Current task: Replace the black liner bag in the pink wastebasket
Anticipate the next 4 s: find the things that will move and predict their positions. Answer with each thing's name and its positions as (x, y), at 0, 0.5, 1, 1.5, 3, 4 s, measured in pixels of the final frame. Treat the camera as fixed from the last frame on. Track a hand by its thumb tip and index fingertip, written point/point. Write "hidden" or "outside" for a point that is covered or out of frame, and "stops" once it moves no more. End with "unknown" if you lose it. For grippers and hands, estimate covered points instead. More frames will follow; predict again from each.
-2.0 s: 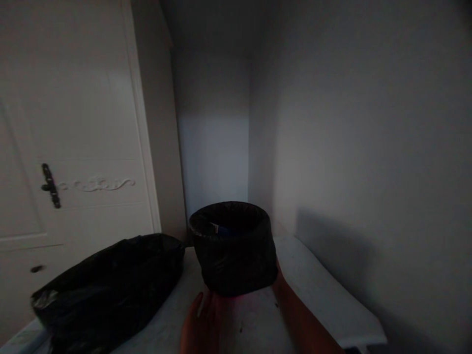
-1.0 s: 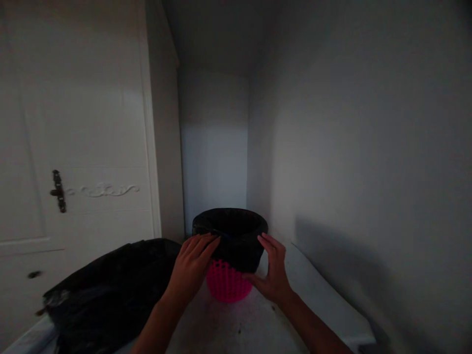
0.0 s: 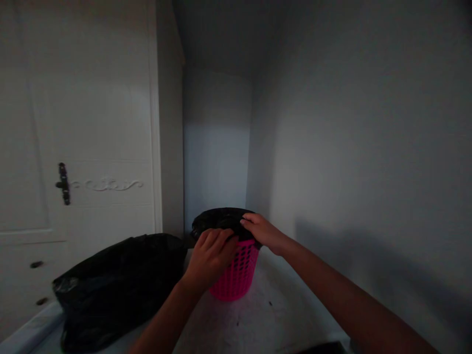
filled black liner bag: (224, 224) (229, 226) (229, 227) (230, 223) (233, 220) (233, 225)
left hand: (235, 245)/(236, 240) (230, 248)/(230, 246) (232, 256)/(232, 254) (192, 245)/(186, 231) (188, 187)/(181, 170) (225, 209)/(225, 204)
right hand: (240, 223)/(241, 229) (265, 223)/(258, 218) (255, 199)/(250, 201) (241, 167)/(234, 173) (273, 187)/(278, 184) (275, 190)/(280, 184)

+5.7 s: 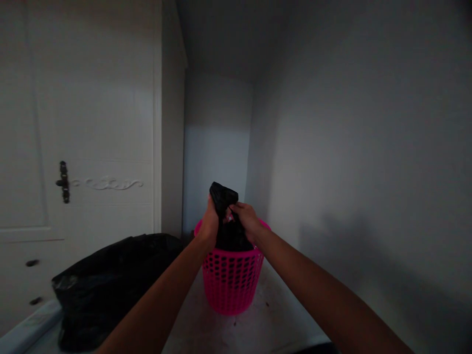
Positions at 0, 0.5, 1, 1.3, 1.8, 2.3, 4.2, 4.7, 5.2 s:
filled black liner bag: (230, 228) (226, 230) (233, 233) (231, 233) (232, 233) (221, 233) hidden (299, 266) (298, 265)
pink perforated wastebasket: (231, 275) (231, 275) (231, 275) (231, 275) (231, 275) (231, 275) (220, 256) stops
left hand: (216, 190)/(232, 209) (233, 207)/(230, 213) unknown
right hand: (228, 204)/(230, 208) (231, 203)/(223, 210) (229, 211)/(233, 210) (231, 215)/(229, 217) (229, 226)/(228, 224) (245, 227)/(235, 230) unknown

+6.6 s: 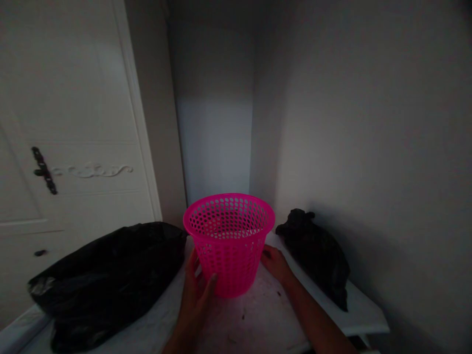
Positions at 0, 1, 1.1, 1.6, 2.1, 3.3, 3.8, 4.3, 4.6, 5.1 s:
empty black liner bag: (111, 282) (105, 274) (101, 270) (104, 188) (220, 173) (226, 224) (229, 229) (229, 244) (226, 237) (226, 238)
left hand: (213, 271)/(198, 248) (129, 280)/(132, 287) (105, 267)/(112, 282) (3, 161)/(73, 178) (238, 193)/(230, 207) (160, 227)/(162, 222) (198, 220)/(195, 220) (202, 238)/(199, 236) unknown
right hand: (256, 251)/(252, 251) (265, 244)/(263, 241) (269, 241)/(267, 237) (275, 208)/(273, 198) (263, 179)/(255, 171) (283, 202)/(280, 204) unknown

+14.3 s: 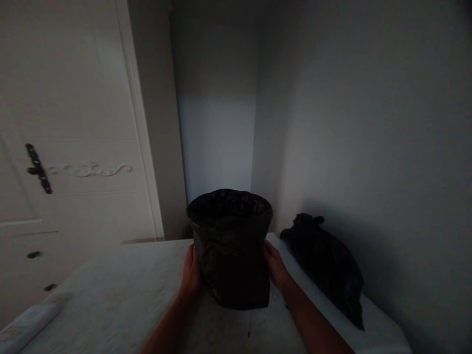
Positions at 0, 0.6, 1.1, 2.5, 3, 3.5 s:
empty black liner bag: (230, 249) (229, 248) (230, 241) (226, 208) (225, 206) (228, 226)
left hand: (198, 244)/(203, 241) (186, 242)/(194, 237) (190, 211)/(195, 211) (181, 191)/(175, 178) (181, 188)/(175, 182) (213, 234)/(209, 200)
right hand: (258, 245)/(255, 240) (262, 242)/(257, 244) (264, 199)/(261, 209) (249, 160)/(242, 162) (242, 173)/(244, 149) (251, 201)/(252, 185)

